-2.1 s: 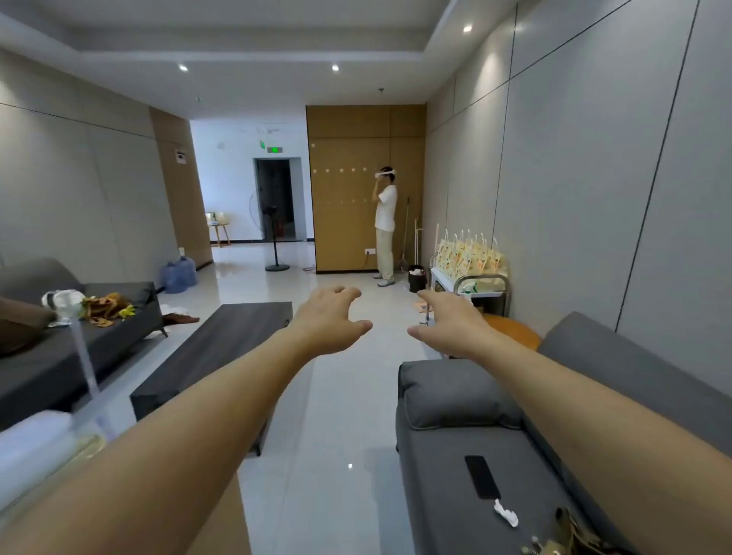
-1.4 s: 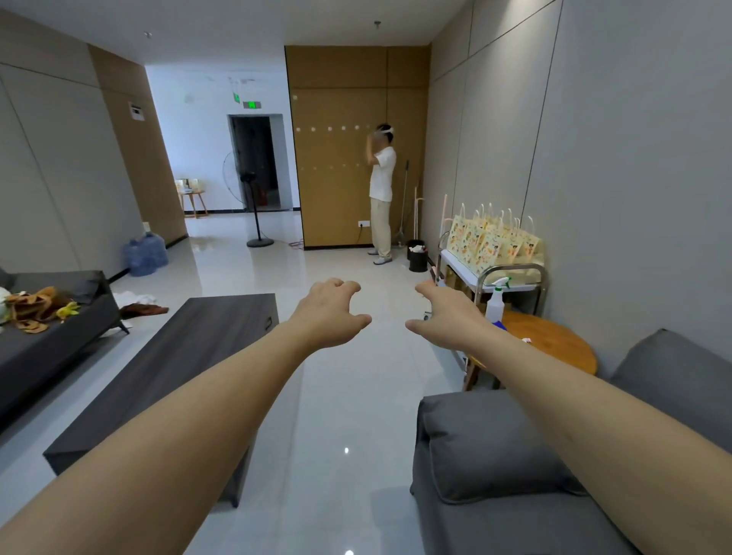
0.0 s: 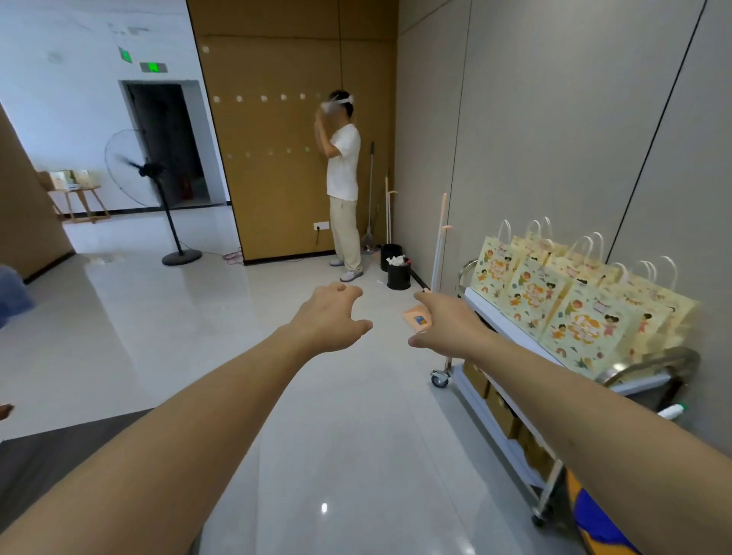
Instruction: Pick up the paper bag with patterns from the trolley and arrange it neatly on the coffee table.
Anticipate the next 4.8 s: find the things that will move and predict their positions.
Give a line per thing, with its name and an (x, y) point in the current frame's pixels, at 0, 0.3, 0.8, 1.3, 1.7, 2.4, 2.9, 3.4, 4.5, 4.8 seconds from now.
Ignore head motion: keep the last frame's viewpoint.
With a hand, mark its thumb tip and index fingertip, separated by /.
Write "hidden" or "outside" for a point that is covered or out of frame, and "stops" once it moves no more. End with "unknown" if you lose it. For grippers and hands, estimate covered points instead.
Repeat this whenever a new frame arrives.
patterned yellow paper bag: (494, 272) (494, 272) (494, 272) (494, 272) (494, 272) (492, 266) (467, 261) (412, 273) (156, 343) (112, 346)
left hand: (372, 318)/(360, 287) (378, 269)/(372, 249) (416, 232)/(414, 219) (449, 221)/(455, 211) (467, 226)/(475, 219) (482, 229)/(489, 223) (467, 227)/(476, 223) (433, 244)/(434, 243) (139, 370)/(143, 372) (76, 378)/(75, 380)
right hand: (407, 340)/(416, 292) (402, 283)/(413, 255) (430, 243)/(443, 227) (460, 237)/(478, 225) (481, 243)/(503, 235) (493, 215)/(492, 219) (476, 205)/(469, 209) (434, 221)/(425, 221) (108, 338)/(114, 323) (48, 332)/(69, 326)

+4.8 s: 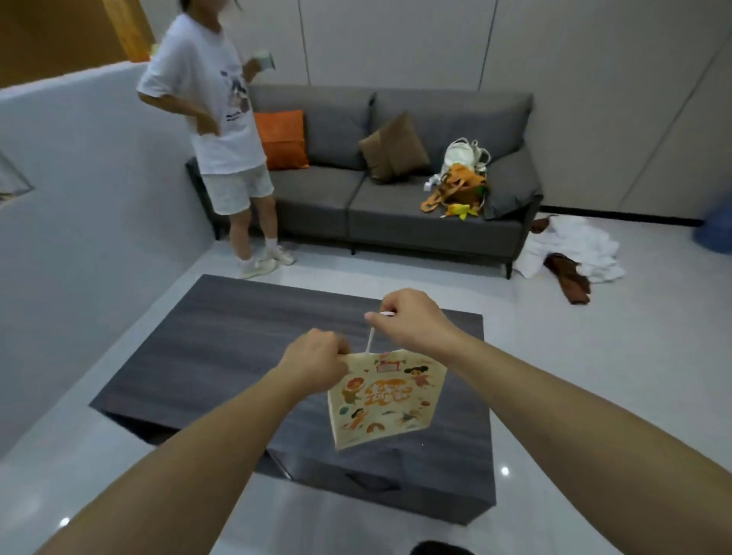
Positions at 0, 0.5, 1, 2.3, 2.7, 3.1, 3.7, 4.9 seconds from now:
patterned yellow paper bag: (387, 397) (441, 338) (452, 294) stops
left hand: (345, 364)/(346, 364) (417, 297)/(415, 297) (425, 279)/(422, 270) (212, 388)/(188, 375) outside unknown
right hand: (367, 312)/(385, 330) (433, 264)/(443, 278) (455, 254)/(463, 258) (247, 367)/(230, 338) outside unknown

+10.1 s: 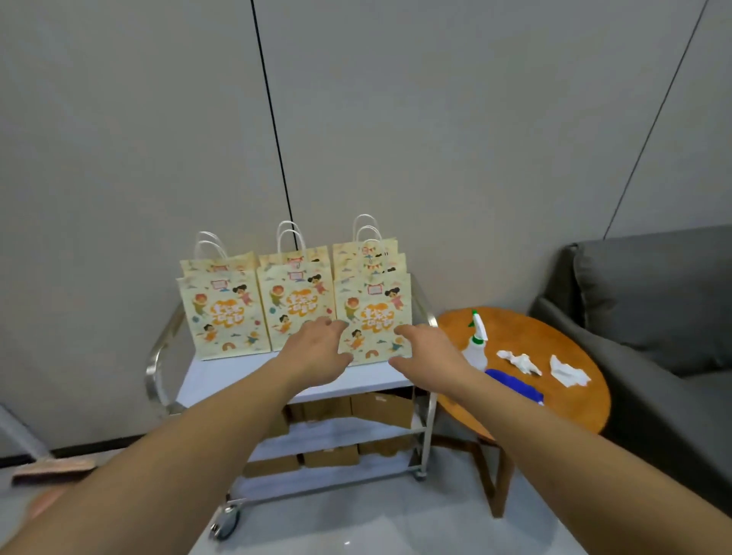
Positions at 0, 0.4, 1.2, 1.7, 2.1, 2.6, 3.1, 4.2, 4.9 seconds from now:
patterned yellow paper bag: (375, 317) (375, 317) (371, 315) (365, 330) (382, 435) outside hidden hidden hidden
left hand: (353, 350)/(343, 321) (356, 317)/(343, 300) (349, 277)/(351, 280) (352, 286)/(355, 288) (403, 357)/(393, 357) outside unknown
right hand: (389, 353)/(397, 326) (389, 303)/(395, 283) (360, 251)/(369, 259) (360, 261)/(365, 276) (413, 320)/(411, 346) outside unknown

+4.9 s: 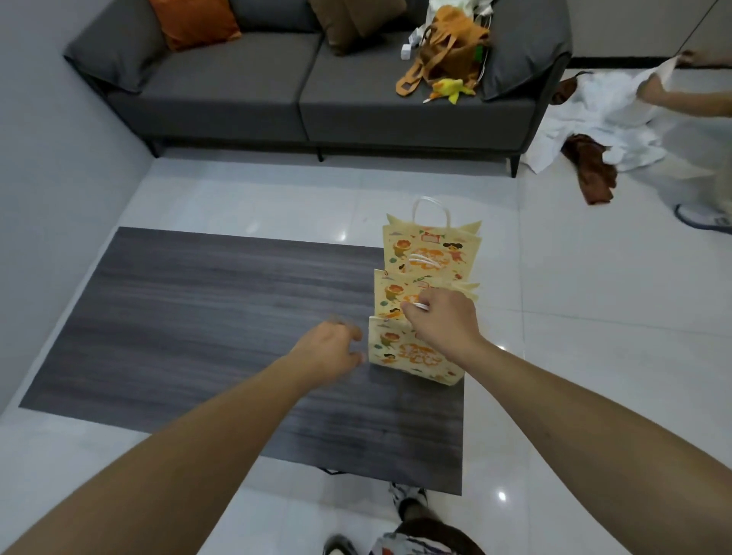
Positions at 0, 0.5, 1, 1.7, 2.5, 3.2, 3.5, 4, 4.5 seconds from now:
patterned yellow paper bag: (416, 351) (430, 356) stops
left hand: (364, 352)/(358, 329) (314, 358)/(306, 337) outside unknown
right hand: (406, 299)/(423, 324) (337, 312)/(338, 293) outside/(34, 520) unknown

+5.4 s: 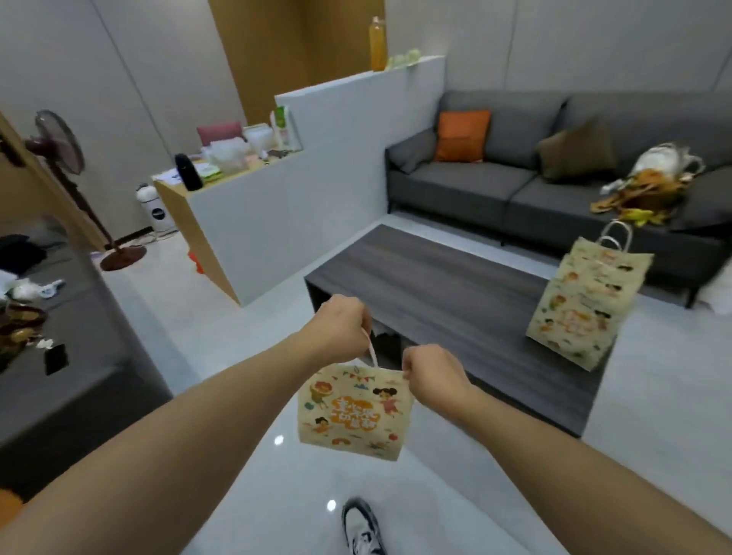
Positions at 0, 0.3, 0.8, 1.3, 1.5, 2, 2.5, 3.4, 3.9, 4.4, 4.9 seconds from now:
patterned yellow paper bag: (355, 412) (456, 369) (526, 322) (549, 314) (568, 311) (582, 304) (576, 294) hidden hidden hidden hidden
left hand: (358, 335)/(369, 338) (473, 304)/(466, 308) (554, 276)/(542, 273) (578, 278)/(568, 276) (594, 279)/(582, 279) (599, 283)/(602, 278) (540, 256)/(535, 254) (165, 381)/(147, 375) outside unknown
right hand: (416, 374)/(408, 378) (520, 351)/(518, 355) (583, 324)/(582, 326) (596, 318)/(596, 320) (610, 320)/(608, 321) (614, 308)/(613, 308) (557, 254)/(552, 252) (215, 354)/(199, 342) outside unknown

